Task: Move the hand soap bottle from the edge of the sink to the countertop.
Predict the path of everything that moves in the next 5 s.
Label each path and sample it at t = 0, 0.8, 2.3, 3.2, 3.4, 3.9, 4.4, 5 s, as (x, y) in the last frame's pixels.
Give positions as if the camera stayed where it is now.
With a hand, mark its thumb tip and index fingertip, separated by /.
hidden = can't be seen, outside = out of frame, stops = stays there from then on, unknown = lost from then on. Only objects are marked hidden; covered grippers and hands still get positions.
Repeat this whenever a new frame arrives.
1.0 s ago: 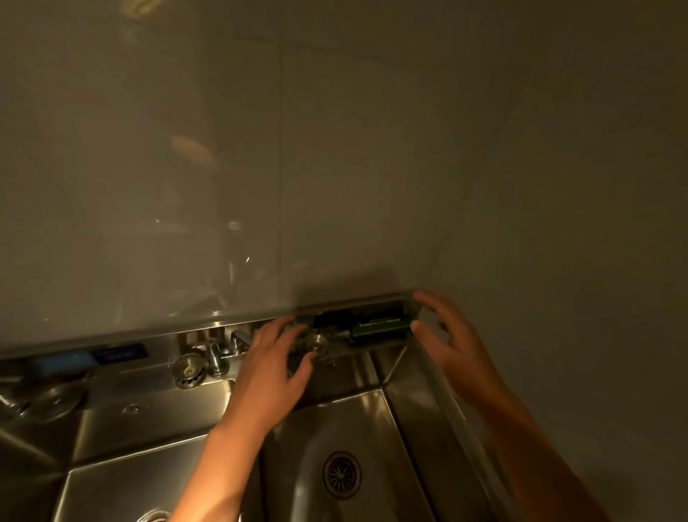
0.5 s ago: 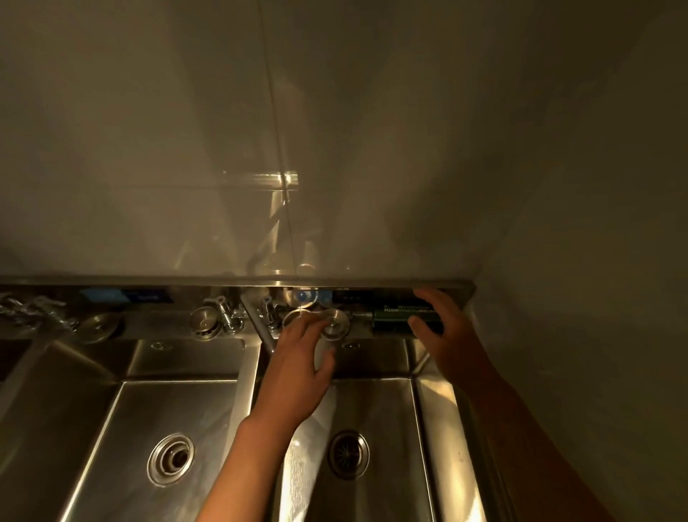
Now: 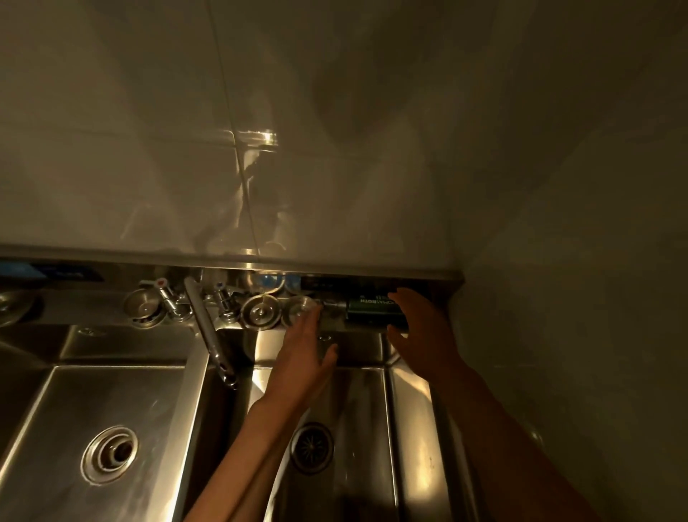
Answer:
dark green pump soap bottle: (373, 312) (368, 311) (379, 292) (302, 359) (253, 380) (39, 500) hidden hidden
left hand: (335, 345)/(317, 303) (338, 332)/(324, 298) (317, 354)/(305, 304) (278, 468)/(274, 412) (235, 491)/(232, 439) outside outside unknown
right hand: (389, 327)/(392, 294) (389, 327)/(389, 296) (369, 322)/(398, 295) (260, 454)/(307, 380) (201, 496)/(256, 382) outside unknown

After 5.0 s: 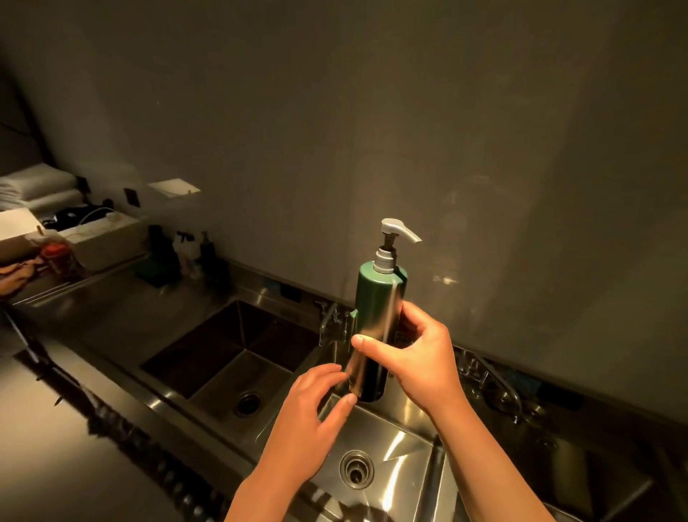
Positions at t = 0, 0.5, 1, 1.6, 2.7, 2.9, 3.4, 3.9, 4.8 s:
dark green pump soap bottle: (377, 321) (302, 306) (265, 288) (171, 272) (70, 255) (88, 251) (112, 214) (163, 214) (201, 250)
left hand: (352, 395)/(352, 371) (289, 365)/(288, 354) (262, 341)/(260, 335) (170, 324)/(171, 310) (64, 299)/(64, 288) (79, 291)/(85, 284) (106, 249)/(107, 238) (148, 241)/(152, 232) (178, 265)/(185, 260)
right hand: (358, 337)/(373, 306) (285, 314)/(297, 290) (253, 295)/(265, 273) (149, 279)/(167, 257) (45, 262)/(66, 243) (60, 252)/(82, 238) (92, 215)/(106, 200) (145, 215)/(163, 205) (193, 256)/(207, 247)

